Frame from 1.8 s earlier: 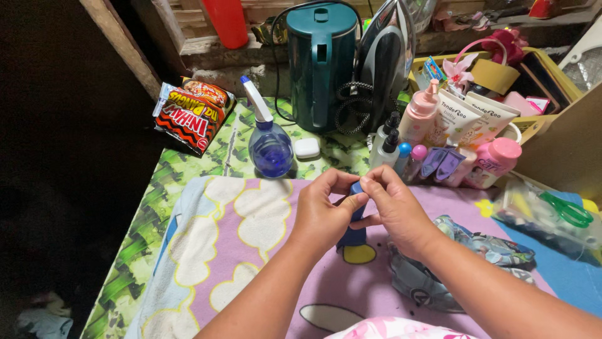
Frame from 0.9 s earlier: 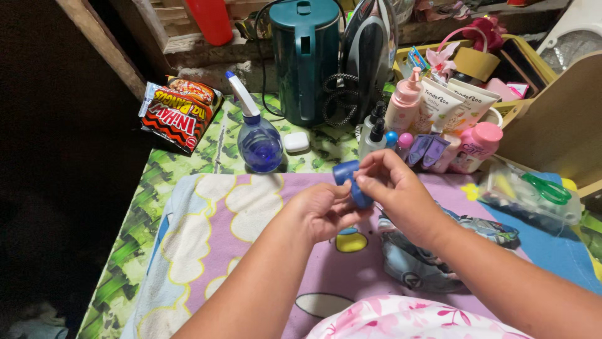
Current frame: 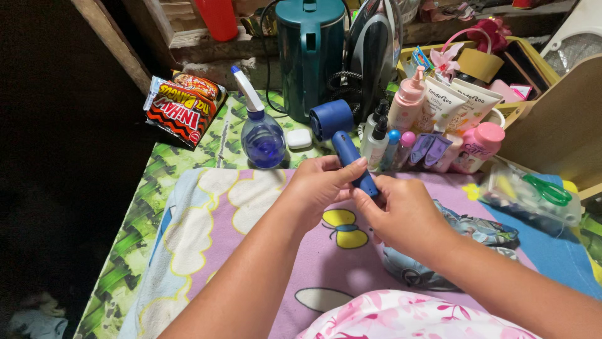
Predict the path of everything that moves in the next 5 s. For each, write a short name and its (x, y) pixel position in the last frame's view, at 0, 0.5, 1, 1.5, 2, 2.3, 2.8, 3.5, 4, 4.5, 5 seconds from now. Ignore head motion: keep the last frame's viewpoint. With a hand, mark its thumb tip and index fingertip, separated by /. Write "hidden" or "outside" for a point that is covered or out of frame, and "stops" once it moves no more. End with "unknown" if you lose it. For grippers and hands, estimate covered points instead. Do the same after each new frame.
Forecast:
blue handheld mini fan: (344, 147) (338, 158) (347, 170) (357, 195) (358, 190) (358, 190) (359, 193) (373, 181) (376, 191) (376, 194) (363, 188)
small black-handled screwdriver: hidden hidden hidden (382, 202) (382, 202) (382, 202) hidden hidden hidden hidden (392, 216)
left hand: (362, 163)/(360, 167) (356, 171)/(356, 176) (360, 198)/(350, 182) (361, 216)/(365, 207) (354, 207)/(356, 197) (349, 207)/(352, 196) (359, 214)/(360, 195) (373, 176)/(371, 180) (381, 161)/(375, 176) (391, 160)/(381, 169) (350, 144)/(359, 152)
right hand: (353, 193)/(361, 205) (360, 192)/(349, 198) (372, 183)/(356, 194) (362, 196)/(352, 212) (361, 195)/(350, 206) (361, 195)/(347, 209) (362, 192)/(360, 221) (384, 172)/(381, 205) (378, 184)/(380, 161) (384, 184)/(386, 171) (391, 222)/(397, 219)

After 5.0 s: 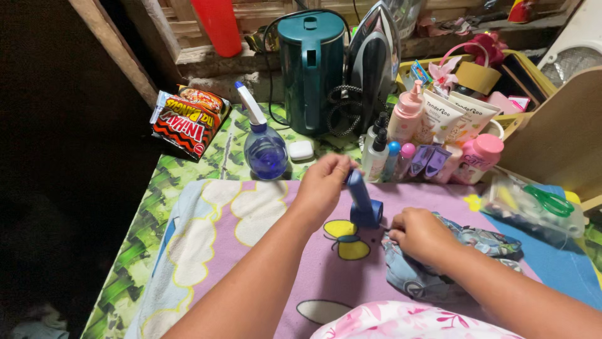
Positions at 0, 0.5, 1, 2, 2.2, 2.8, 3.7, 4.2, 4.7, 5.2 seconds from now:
blue handheld mini fan: (362, 202) (355, 262) (346, 223) (342, 204) (343, 208) (345, 216) (347, 210) (350, 208) (353, 206) (356, 211)
small black-handled screwdriver: (391, 229) (401, 223) (388, 191) (385, 167) (381, 170) (363, 170) (354, 173) (361, 171) stops
left hand: (348, 158)/(358, 166) (372, 246)/(350, 218) (346, 190)/(332, 182) (333, 194)/(339, 213) (333, 200)/(342, 219) (340, 222)/(347, 228) (363, 210)/(346, 197) (367, 206)/(351, 196) (370, 206)/(355, 189) (372, 209)/(361, 196)
right hand: (391, 235)/(396, 231) (399, 227)/(404, 227) (389, 198)/(388, 197) (381, 163)/(382, 168) (370, 172)/(373, 172) (352, 166)/(362, 170) (340, 164)/(355, 163) (347, 167)/(360, 167) (349, 161)/(361, 166) (344, 160)/(355, 171)

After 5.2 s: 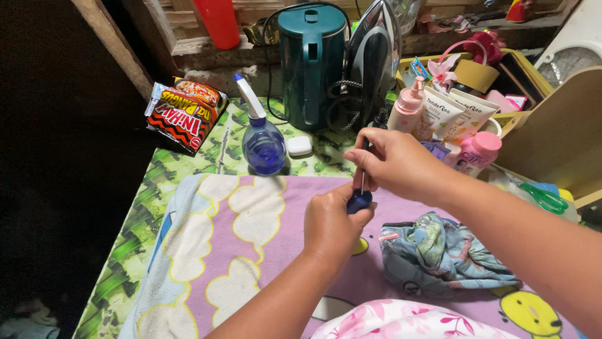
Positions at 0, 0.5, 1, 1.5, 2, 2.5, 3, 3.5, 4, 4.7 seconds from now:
blue handheld mini fan: (357, 206) (351, 204) (356, 203) (346, 214) (347, 215) (347, 213) (347, 213) (347, 216) (347, 216) (340, 215)
small black-handled screwdriver: (364, 163) (369, 163) (392, 186) (391, 185) (394, 176) (390, 169) (380, 163) (373, 163) (390, 175) (380, 183)
left hand: (374, 204)/(363, 191) (369, 205)/(357, 194) (370, 204)/(361, 186) (353, 188)/(362, 180) (353, 197)/(366, 184) (353, 197)/(363, 183) (350, 198)/(363, 181) (353, 203)/(359, 192) (351, 200)/(362, 187) (340, 193)/(350, 186)
right hand: (346, 154)/(358, 165) (360, 153)/(364, 162) (382, 184)/(382, 180) (384, 182)/(381, 182) (393, 169)/(388, 176) (392, 159)/(388, 166) (376, 156)/(377, 164) (361, 152)/(368, 163) (383, 170)/(385, 175) (373, 179)/(371, 180)

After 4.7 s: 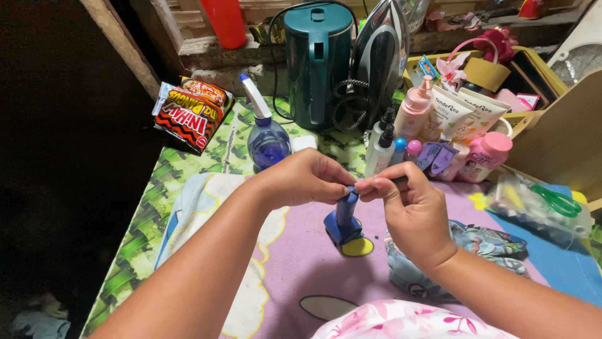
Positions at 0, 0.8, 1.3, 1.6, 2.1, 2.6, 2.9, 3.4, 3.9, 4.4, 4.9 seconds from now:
blue handheld mini fan: (344, 216) (345, 218) (345, 218) (348, 215) (353, 213) (352, 210) (353, 208) (349, 212) (353, 205) stops
small black-handled screwdriver: (385, 184) (384, 177) (377, 176) (384, 174) (378, 169) (382, 167) (387, 182) (390, 185) (375, 160) (375, 166) (367, 158)
left hand: (345, 194)/(355, 186) (344, 201)/(353, 191) (344, 199)/(352, 185) (363, 216)/(356, 187) (369, 214)/(363, 186) (371, 205)/(363, 181) (369, 201)/(357, 180) (358, 190)/(354, 177) (364, 193)/(364, 183) (365, 190)/(367, 184) (380, 204)/(364, 186)
right hand: (378, 180)/(376, 181) (386, 167)/(382, 174) (375, 164)/(374, 173) (388, 158)/(385, 166) (368, 160)/(371, 169) (369, 159)/(371, 165) (380, 177)/(378, 179) (387, 180)/(383, 181) (367, 148)/(369, 157) (366, 164)/(372, 165) (355, 148)/(361, 156)

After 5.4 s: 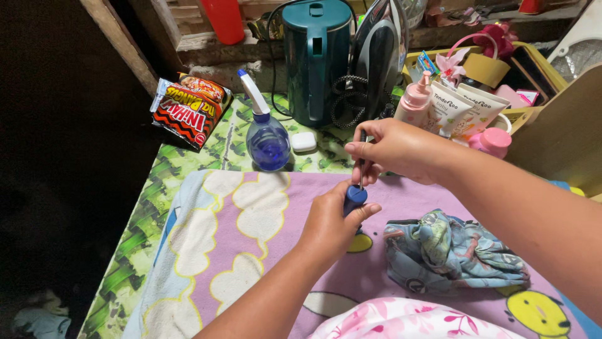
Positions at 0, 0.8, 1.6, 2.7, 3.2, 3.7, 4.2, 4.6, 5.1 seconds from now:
blue handheld mini fan: (354, 203) (356, 206) (339, 209) (344, 203) (346, 202) (341, 201) (333, 202) (344, 208) (340, 193)
small black-handled screwdriver: (362, 158) (386, 174) (415, 132) (381, 172) (373, 178) (379, 173) (375, 177) (400, 204) (411, 215)
left hand: (378, 208)/(361, 194) (378, 207)/(364, 184) (353, 217)/(347, 210) (346, 216)/(346, 199) (347, 215)/(347, 199) (350, 216)/(343, 186) (345, 195)/(341, 194) (366, 211)/(347, 210) (349, 193)/(353, 198)
right hand: (347, 146)/(354, 156) (385, 159)/(384, 167) (415, 112)/(412, 122) (368, 178)/(373, 176) (360, 187)/(365, 184) (368, 174)/(373, 175) (362, 180)/(367, 179) (384, 210)/(391, 214) (398, 218)/(397, 227)

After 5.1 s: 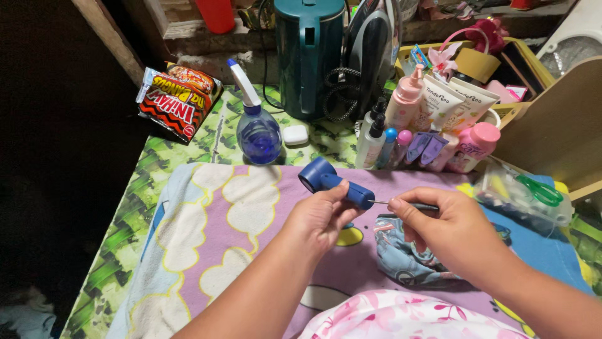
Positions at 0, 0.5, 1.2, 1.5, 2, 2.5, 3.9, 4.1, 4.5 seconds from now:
blue handheld mini fan: (334, 184) (331, 184) (324, 193) (322, 193) (325, 194) (328, 196) (325, 205) stops
small black-handled screwdriver: (404, 204) (381, 219) (377, 215) (373, 216) (372, 217) (379, 233) (368, 243) (364, 248) (360, 248)
left hand: (343, 184)/(347, 189) (350, 186)/(348, 193) (335, 190)/(336, 197) (332, 190)/(338, 198) (340, 192)/(339, 204) (345, 203)/(344, 212) (338, 221)/(334, 223) stops
right hand: (392, 207)/(391, 216) (393, 242)/(387, 227) (369, 219)/(369, 224) (369, 218)/(369, 232) (375, 246)/(376, 230) (372, 238)/(372, 238) (360, 247)/(362, 245) (361, 251)/(365, 252) (360, 255)/(366, 258)

